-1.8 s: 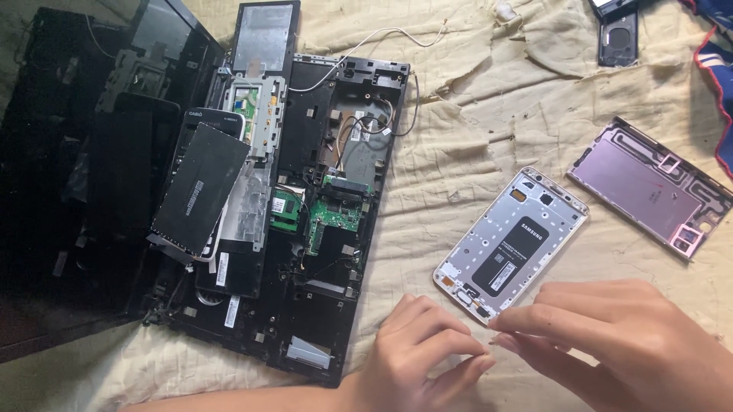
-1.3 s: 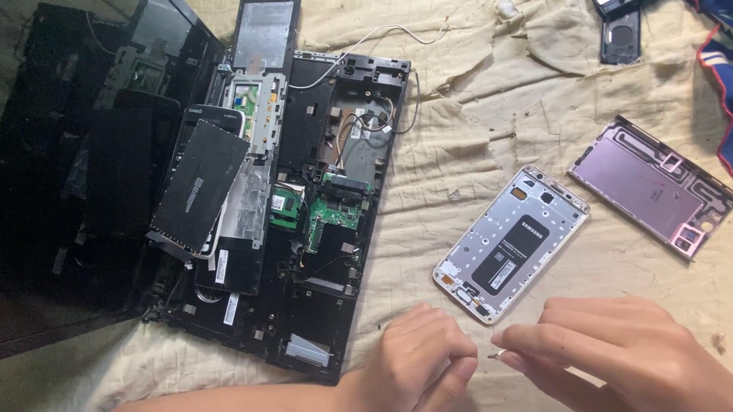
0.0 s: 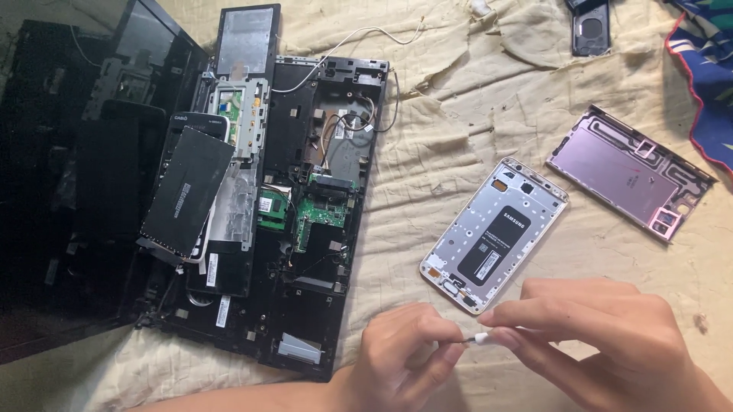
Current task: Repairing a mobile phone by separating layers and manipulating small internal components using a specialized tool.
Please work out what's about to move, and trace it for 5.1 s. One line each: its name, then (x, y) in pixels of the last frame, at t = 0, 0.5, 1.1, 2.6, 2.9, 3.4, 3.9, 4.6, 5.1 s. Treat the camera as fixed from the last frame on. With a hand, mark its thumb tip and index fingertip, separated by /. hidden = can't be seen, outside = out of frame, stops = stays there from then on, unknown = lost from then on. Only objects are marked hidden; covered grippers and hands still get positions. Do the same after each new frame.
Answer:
white precision screwdriver: (482, 339) (479, 337) (478, 335) (470, 338) (467, 336) (482, 344) (487, 344) (492, 344) (495, 340)
left hand: (456, 347)/(456, 346) (457, 348)/(454, 345) (451, 343)/(448, 343) (441, 341)/(442, 345) (442, 341)/(442, 342) (439, 338)/(443, 343) stops
right hand: (499, 343)/(494, 323) (496, 343)/(489, 324) (494, 340)/(486, 322) (482, 343)/(484, 333) (482, 350)/(476, 336) (483, 362)/(473, 332) (485, 362)/(475, 330) (489, 360)/(483, 331) (496, 356)/(482, 325)

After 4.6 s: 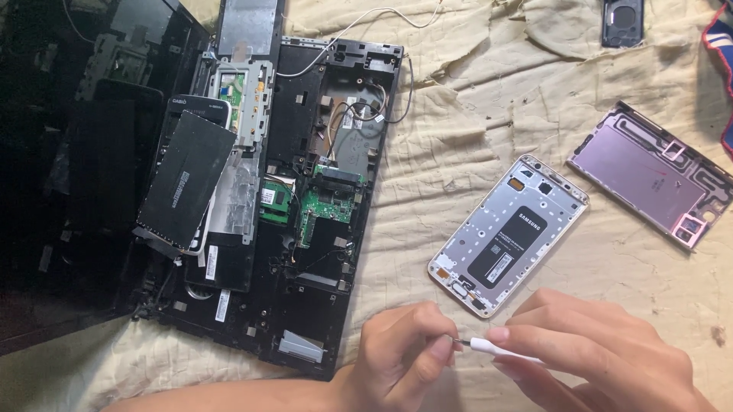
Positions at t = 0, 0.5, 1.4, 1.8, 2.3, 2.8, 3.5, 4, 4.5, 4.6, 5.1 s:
white precision screwdriver: (502, 351) (505, 348) (502, 350) (504, 348) (505, 347) (504, 349) (511, 345) stops
right hand: (497, 367)/(494, 339) (505, 363)/(493, 333) (500, 365)/(491, 335) (501, 363)/(491, 332) (503, 367)/(491, 334) (503, 364)/(491, 333) (505, 366)/(488, 328) (506, 357)/(501, 322) (505, 357)/(491, 323) stops

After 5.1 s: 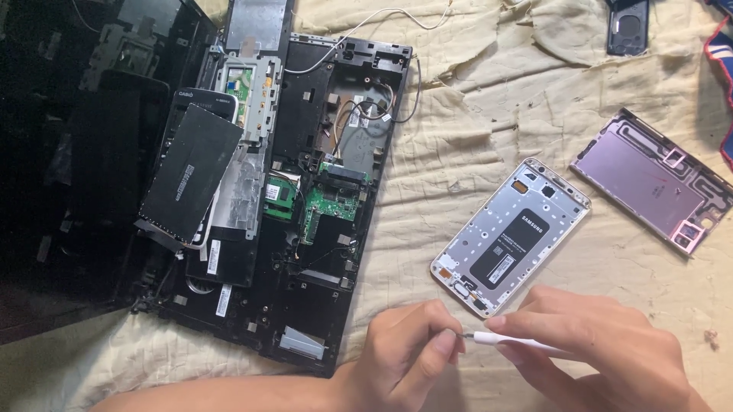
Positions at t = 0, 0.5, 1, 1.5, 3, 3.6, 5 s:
white precision screwdriver: (520, 342) (520, 339) (532, 353) (521, 340) (527, 340) (607, 286) (656, 273)
left hand: (447, 339)/(456, 345) (458, 340)/(458, 346) (458, 341)/(454, 348) (459, 346)/(457, 349) (466, 362)/(463, 319) (458, 355)/(462, 318) (458, 354)/(468, 328)
right hand: (507, 356)/(494, 324) (504, 348)/(494, 320) (515, 360)/(505, 331) (509, 354)/(503, 326) (516, 365)/(507, 324) (586, 306)/(601, 252) (632, 263)/(645, 219)

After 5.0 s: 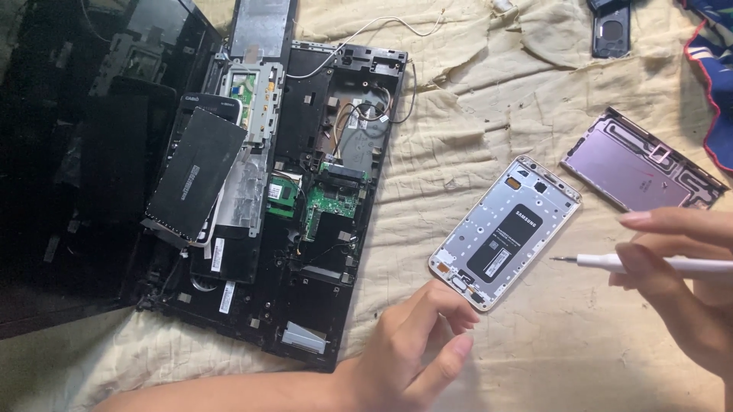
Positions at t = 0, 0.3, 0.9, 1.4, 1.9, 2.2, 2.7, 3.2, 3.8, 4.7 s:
white precision screwdriver: (653, 264) (664, 225) (621, 159) (628, 195) (627, 209) (621, 206) (613, 203) (581, 208) (586, 199) (495, 230)
left hand: (461, 342)/(470, 317) (465, 338)/(473, 315) (468, 340)/(474, 317) (468, 336)/(473, 320) (470, 340)/(476, 325) (473, 339)/(481, 325) (450, 330)/(473, 316) (464, 329)/(476, 283) (474, 338)/(483, 290) (475, 343)/(484, 292)
right hand: (630, 255)/(642, 212) (632, 226)/(647, 159) (589, 175)/(577, 126) (608, 201)/(592, 174) (591, 210)/(583, 175) (582, 210)/(574, 185) (586, 204)/(573, 186) (561, 211)/(550, 186) (572, 203)/(557, 178) (500, 232)/(484, 214)

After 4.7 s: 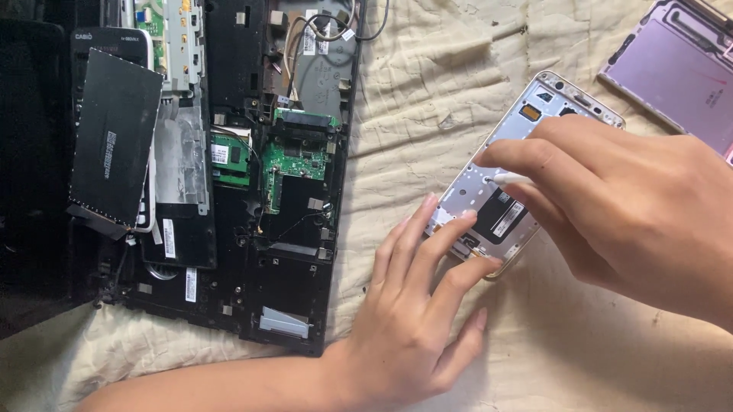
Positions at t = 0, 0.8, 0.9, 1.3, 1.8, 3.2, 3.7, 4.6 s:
right hand: (518, 180)/(496, 157) (516, 191)/(489, 151) (522, 180)/(497, 160) (526, 204)/(504, 167) (511, 179)/(489, 144) (538, 189)/(514, 160) (515, 191)/(504, 151) (498, 198)/(512, 174)

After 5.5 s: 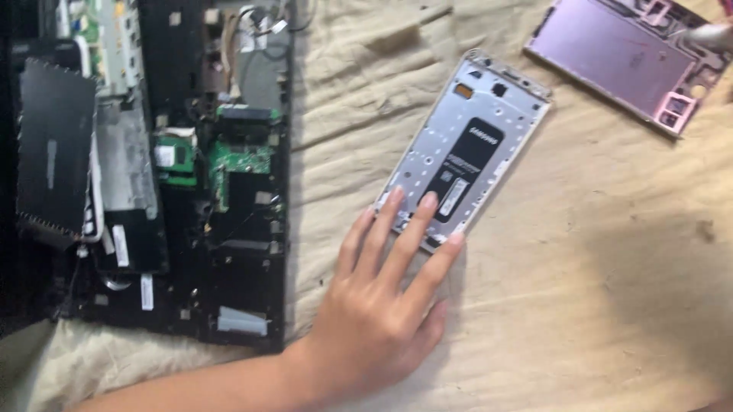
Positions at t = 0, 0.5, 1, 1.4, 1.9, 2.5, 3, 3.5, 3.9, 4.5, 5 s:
white precision screwdriver: hidden hidden (707, 168) (529, 289) (509, 257) (500, 273) (490, 274) (481, 262) (406, 300) (403, 301) (409, 296)
left hand: (444, 305)/(457, 235) (446, 302)/(462, 234) (443, 312)/(462, 295) (430, 354)/(426, 310) (435, 317)/(421, 308) (436, 304)/(425, 305) (425, 317)/(415, 312) (412, 310)/(418, 304) (382, 307)/(394, 300) (372, 302)/(376, 316) (385, 295)/(390, 304)

